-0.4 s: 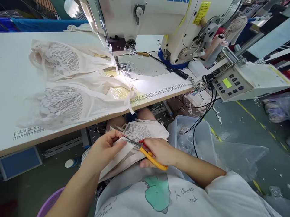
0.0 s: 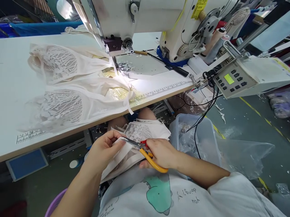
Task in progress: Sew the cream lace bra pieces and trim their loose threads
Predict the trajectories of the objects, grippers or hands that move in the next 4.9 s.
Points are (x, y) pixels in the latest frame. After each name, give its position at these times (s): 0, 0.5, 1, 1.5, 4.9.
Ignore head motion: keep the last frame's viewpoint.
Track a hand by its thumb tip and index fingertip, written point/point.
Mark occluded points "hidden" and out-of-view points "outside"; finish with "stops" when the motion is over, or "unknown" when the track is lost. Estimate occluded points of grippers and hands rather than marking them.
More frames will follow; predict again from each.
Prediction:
scissors with red and yellow handles: (145, 150) (145, 151) (147, 149) (147, 150) (167, 173)
cream lace bra piece: (118, 158) (119, 157) (118, 158) (117, 158) (133, 143)
cream lace bra piece: (76, 105) (76, 105) (76, 105) (76, 105) (114, 162)
left hand: (128, 139)/(122, 141) (128, 140)/(123, 140) (128, 140)/(123, 140) (129, 140)/(122, 141) (98, 152)/(108, 148)
right hand: (135, 171)/(147, 151) (137, 168)/(147, 154) (139, 170)/(149, 150) (141, 169)/(151, 154) (157, 180)/(167, 175)

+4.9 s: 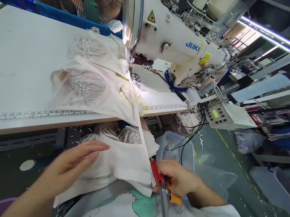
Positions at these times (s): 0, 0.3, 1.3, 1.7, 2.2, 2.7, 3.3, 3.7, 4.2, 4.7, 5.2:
scissors with red and yellow handles: (163, 186) (161, 177) (153, 143) (148, 143) (147, 142) (146, 153) (147, 156) (144, 146) (143, 141) (142, 145) (150, 150)
cream lace bra piece: (111, 166) (118, 176) (106, 176) (106, 176) (106, 176) (117, 163) (117, 164) (121, 165) (124, 164) (124, 166) (122, 161)
cream lace bra piece: (95, 90) (93, 97) (91, 98) (94, 96) stops
cream lace bra piece: (97, 51) (94, 57) (93, 54) (96, 56) stops
left hand: (97, 151)/(106, 149) (135, 162)/(130, 171) (126, 153)/(124, 160) (127, 155)/(126, 161) (126, 154)/(125, 162) (123, 148)/(124, 153) (121, 144)/(115, 143) (127, 147)/(121, 147) (128, 148)/(126, 150) (130, 148)/(127, 151) (126, 147)/(120, 147)
right hand: (152, 191)/(162, 187) (150, 189)/(158, 183) (151, 160)/(158, 146) (147, 162)/(154, 146) (145, 160)/(153, 144) (132, 163)/(141, 153) (135, 158)/(145, 155) (133, 153)/(138, 145) (129, 150)/(137, 144) (128, 149)/(136, 144) (137, 154)/(143, 150)

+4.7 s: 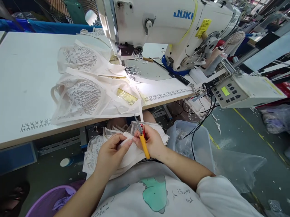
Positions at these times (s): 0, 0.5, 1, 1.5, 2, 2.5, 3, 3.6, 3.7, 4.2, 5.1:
scissors with red and yellow handles: (142, 136) (152, 140) (153, 140) (152, 139) (155, 133) (155, 150) (152, 149) (153, 142) (149, 141) (150, 141) (147, 139)
cream lace bra piece: (127, 157) (124, 153) (126, 155) (133, 158) (132, 156) (127, 153) (126, 154) (127, 154) (127, 158) (121, 157) (124, 160)
left hand: (131, 141)/(129, 143) (125, 140)/(121, 140) (124, 141)/(122, 145) (131, 147)/(135, 141) (142, 143)/(138, 148) (137, 140)/(131, 146) (137, 140)/(129, 144) (138, 141)/(135, 146) (140, 142)/(138, 148) (125, 145)/(126, 131) (130, 144)/(128, 147)
right hand: (128, 142)/(137, 136) (139, 146)/(146, 141) (140, 146)/(144, 144) (138, 148)/(145, 145) (139, 145)/(144, 140) (149, 168)/(159, 154) (143, 169)/(157, 153) (139, 157)/(150, 143) (135, 153)/(146, 143) (140, 148)/(147, 145) (138, 147)/(144, 142)

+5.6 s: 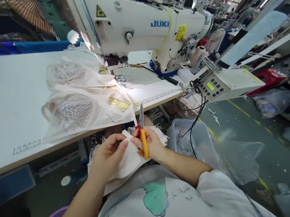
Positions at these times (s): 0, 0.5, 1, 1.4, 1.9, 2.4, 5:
scissors with red and yellow handles: (142, 131) (144, 118) (151, 90) (155, 91) stops
cream lace bra piece: (126, 162) (119, 148) (117, 146) (124, 152) (127, 154) (127, 153) (31, 97)
left hand: (130, 142)/(127, 142) (122, 126)/(118, 133) (124, 120)/(123, 128) (131, 129)/(130, 133) (130, 134)/(131, 134) (134, 132)/(134, 138) outside
right hand: (127, 142)/(136, 137) (136, 122)/(143, 122) (148, 97)/(147, 98) (133, 130)/(136, 130) (132, 132)/(138, 132) (136, 133)/(132, 133) (114, 103)/(106, 105)

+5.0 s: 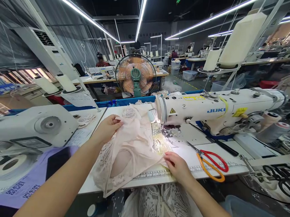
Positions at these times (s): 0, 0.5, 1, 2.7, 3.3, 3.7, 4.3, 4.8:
cream lace bra piece: (129, 151) (117, 159) (132, 144) (133, 148) (130, 151) stops
small dark marking chalk: hidden hidden hidden hidden hidden (169, 169) (166, 158) (162, 159)
right hand: (168, 161)/(161, 160) (151, 171)/(147, 161) (172, 150)/(167, 148) unknown

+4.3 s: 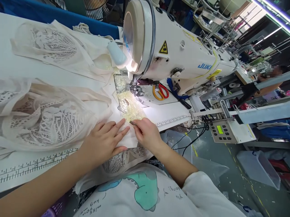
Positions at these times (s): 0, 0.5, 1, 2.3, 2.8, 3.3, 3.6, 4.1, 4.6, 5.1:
small dark marking chalk: (132, 122) (127, 123) (128, 124) (132, 127) (143, 135) (139, 132) (142, 134) (141, 129) (140, 125) (139, 121)
left hand: (125, 144)/(128, 129) (125, 145)/(126, 132) (125, 144)/(128, 131) (131, 151)/(131, 137) (131, 152)/(136, 136) (130, 150)/(137, 135) (130, 150)/(137, 135) (131, 149)/(136, 135) (131, 149)/(132, 136) (130, 149)/(132, 136)
right hand: (135, 127)/(131, 125) (129, 130)/(126, 124) (131, 131)/(127, 125) (134, 133)/(132, 128) (146, 141)/(143, 139) (142, 138)/(138, 131) (145, 141)/(141, 137) (143, 136)/(139, 133) (140, 133)/(137, 134) (142, 125)/(141, 126)

